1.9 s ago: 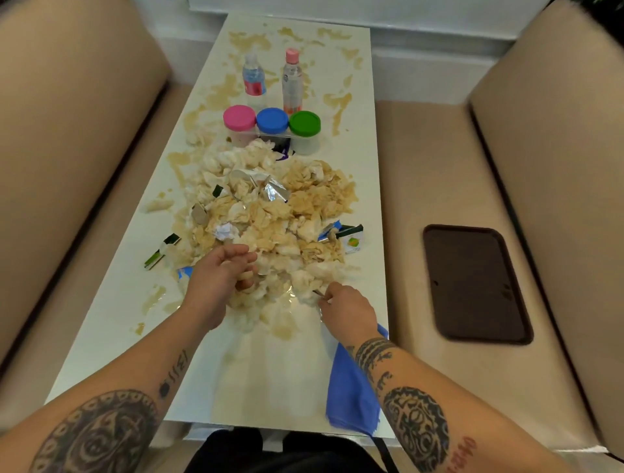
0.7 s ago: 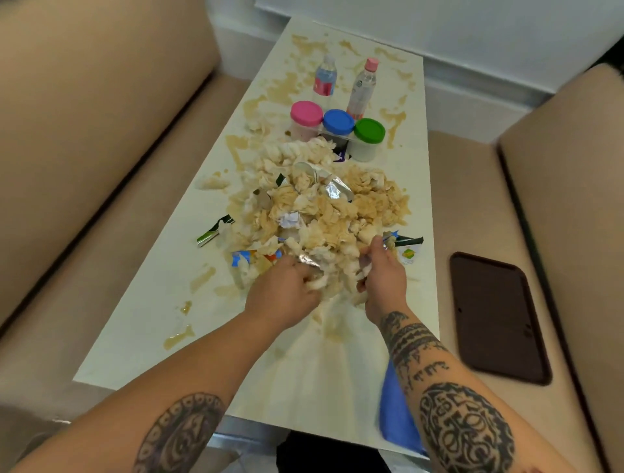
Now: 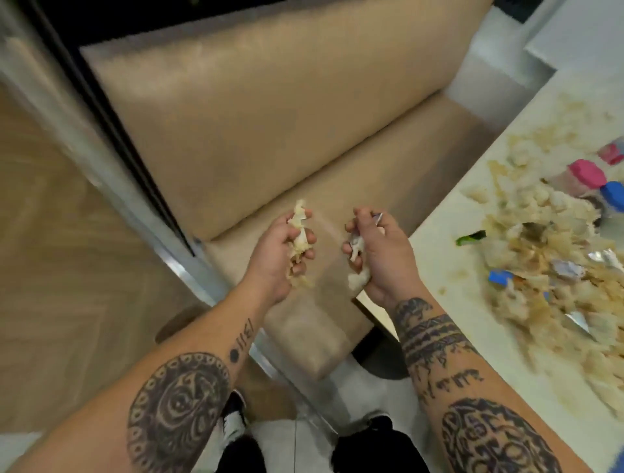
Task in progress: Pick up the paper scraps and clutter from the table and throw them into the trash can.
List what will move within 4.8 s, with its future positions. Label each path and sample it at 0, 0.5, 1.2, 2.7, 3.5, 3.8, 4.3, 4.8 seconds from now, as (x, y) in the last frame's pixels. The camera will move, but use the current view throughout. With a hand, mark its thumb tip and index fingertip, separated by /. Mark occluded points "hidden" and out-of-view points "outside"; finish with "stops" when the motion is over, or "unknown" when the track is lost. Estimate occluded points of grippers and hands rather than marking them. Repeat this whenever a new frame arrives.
wad of stained tissue: (298, 239) (149, 337) (181, 325) hidden hidden hidden hidden hidden
wad of white tissue with foil scrap: (359, 256) (198, 336) (191, 320) hidden hidden hidden hidden hidden
wad of white tissue: hidden hidden hidden (527, 302) (585, 299) (613, 291) (566, 339) (570, 346)
wad of white and brown tissue: hidden hidden hidden (555, 320) outside outside outside outside
left hand: (295, 236)/(310, 218) (136, 326)/(144, 323) (181, 330)/(187, 324) (525, 311)/(528, 305) (584, 301)/(576, 303) (611, 281)/(607, 283) (561, 341)/(563, 349) (573, 349)/(577, 352)
right hand: (360, 211)/(355, 218) (201, 312)/(199, 321) (208, 322)/(204, 326) (554, 336)/(555, 331) outside outside outside outside

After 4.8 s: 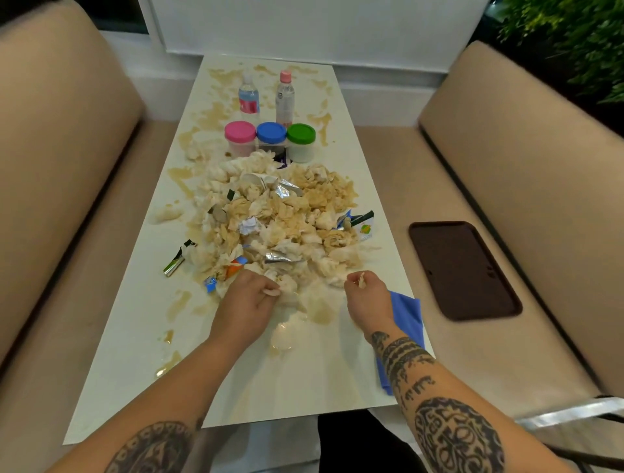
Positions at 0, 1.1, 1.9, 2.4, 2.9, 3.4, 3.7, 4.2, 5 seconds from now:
wad of white tissue: (271, 291) (258, 290) outside outside outside hidden hidden hidden hidden
wad of white and brown tissue: (359, 281) (314, 277) outside outside outside hidden hidden hidden hidden
left hand: (275, 291)/(278, 291) (267, 257)/(267, 264) outside outside outside outside outside (194, 296)/(203, 289) (206, 287)/(210, 292)
right hand: (352, 281)/(347, 280) (320, 243)/(309, 242) outside outside outside outside outside (255, 285)/(251, 285) (263, 291)/(257, 280)

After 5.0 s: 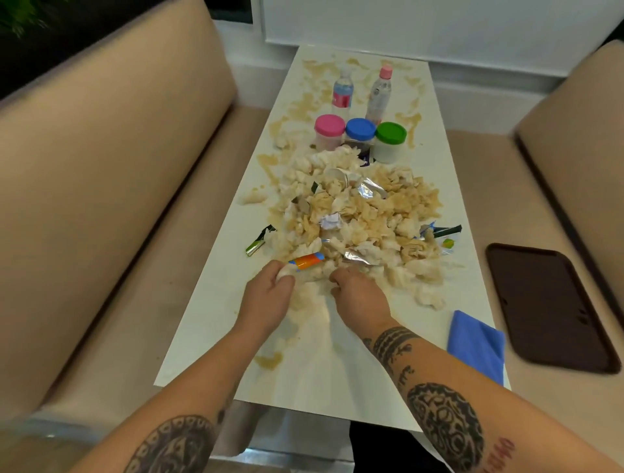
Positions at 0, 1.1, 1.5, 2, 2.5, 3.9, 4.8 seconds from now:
small bunch of tissue scraps: hidden (363, 296) (363, 296) (360, 291) (274, 312) outside outside
small wad of white tissue: (429, 295) (433, 299) (426, 296) (413, 311) (306, 315) outside hidden
left hand: (288, 275)/(292, 280) (299, 275)/(292, 282) (343, 285)/(351, 286) (361, 290)/(357, 285) (294, 304)/(302, 308) outside outside/(39, 468)
right hand: (336, 287)/(330, 276) (449, 298)/(447, 302) (431, 304)/(422, 295) (411, 306)/(425, 315) (287, 290)/(289, 295) outside (49, 462)/(39, 466)

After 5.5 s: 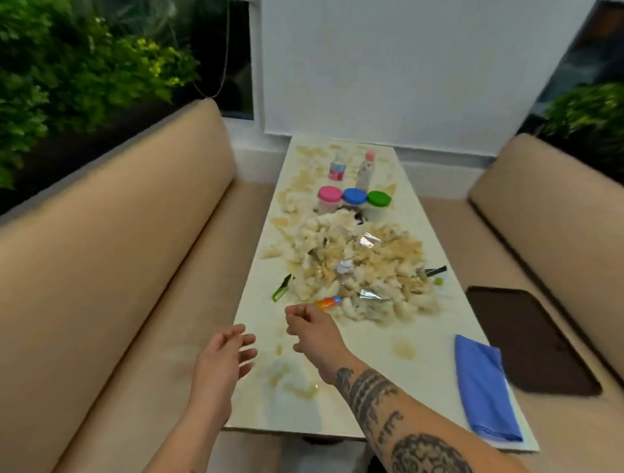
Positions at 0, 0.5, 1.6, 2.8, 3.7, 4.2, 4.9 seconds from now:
pile of crumpled tissues and wrappers: (359, 265) (357, 261) (354, 285) (353, 283) (357, 279) stops
wad of yellowed tissue: hidden hidden hidden hidden (333, 288) (292, 301) (319, 364)
crumpled white paper with tissue: (344, 266) (344, 266) (344, 266) (340, 293) (398, 341) (366, 371) (394, 360)
left hand: (238, 340)/(246, 332) (336, 273)/(329, 263) (335, 318)/(323, 296) (302, 328)/(304, 311) (341, 283)/(338, 287) (289, 273)/(292, 295) (326, 346)/(325, 354)
right hand: (290, 316)/(284, 315) (383, 261)/(391, 257) (373, 302)/(380, 302) (336, 289)/(340, 289) (381, 339)/(385, 340) (355, 386)/(368, 365) (384, 353)/(389, 364)

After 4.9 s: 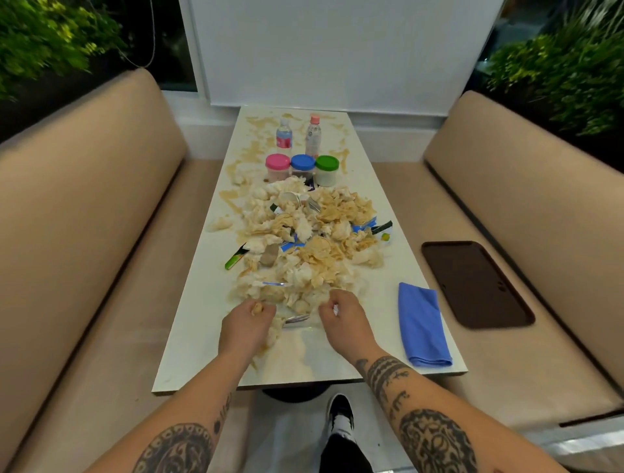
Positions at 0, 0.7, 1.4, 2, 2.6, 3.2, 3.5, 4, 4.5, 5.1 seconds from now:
wad of yellowed tissue: (265, 322) (254, 298) (57, 400) outside outside hidden hidden hidden hidden hidden
crumpled white paper with tissue: (334, 309) (329, 290) (92, 379) outside outside hidden hidden hidden hidden hidden
brown tissue wad with blue strip: hidden hidden hidden hidden hidden hidden hidden (260, 308) (247, 300) (272, 276)
silver wrapper with white tissue: (296, 320) (296, 320) (296, 320) (296, 320) (296, 320) (296, 320) (296, 320) (296, 318) (309, 302) (346, 268)
left hand: (269, 303)/(269, 312) (257, 301)/(267, 292) (45, 394)/(58, 372) outside outside (48, 442)/(53, 430) (179, 306)/(180, 299) (259, 311)/(261, 305) (246, 296)/(238, 289) (273, 267)/(278, 275)
right hand: (324, 303)/(328, 312) (310, 290)/(315, 283) (81, 362)/(81, 364) outside outside (101, 412)/(97, 415) (222, 311)/(218, 313) (303, 316)/(296, 307) (296, 307)/(306, 310) (334, 268)/(337, 257)

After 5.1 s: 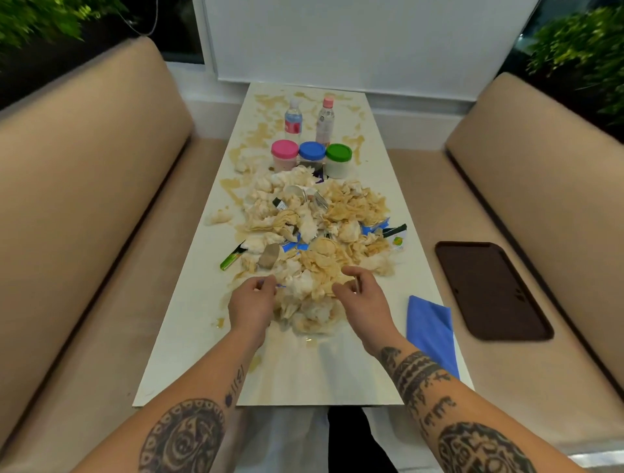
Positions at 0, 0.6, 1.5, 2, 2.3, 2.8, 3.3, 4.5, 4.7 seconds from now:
brown tissue wad with blue strip: (268, 286) (239, 277) (306, 279) (278, 252) (252, 266) (172, 287) outside outside outside
silver wrapper with white tissue: (351, 286) (316, 276) (372, 264) (315, 267) (279, 277) (219, 279) (33, 467) outside outside
left hand: (269, 275)/(275, 284) (238, 263)/(242, 270) (314, 284)/(308, 293) (269, 250)/(261, 253) (250, 240)/(256, 249) (172, 274)/(178, 278) outside outside outside
right hand: (337, 284)/(342, 270) (307, 274)/(309, 278) (374, 240)/(370, 245) (305, 252)/(307, 257) (266, 253)/(270, 263) (211, 262)/(201, 264) (30, 443)/(0, 467) outside outside

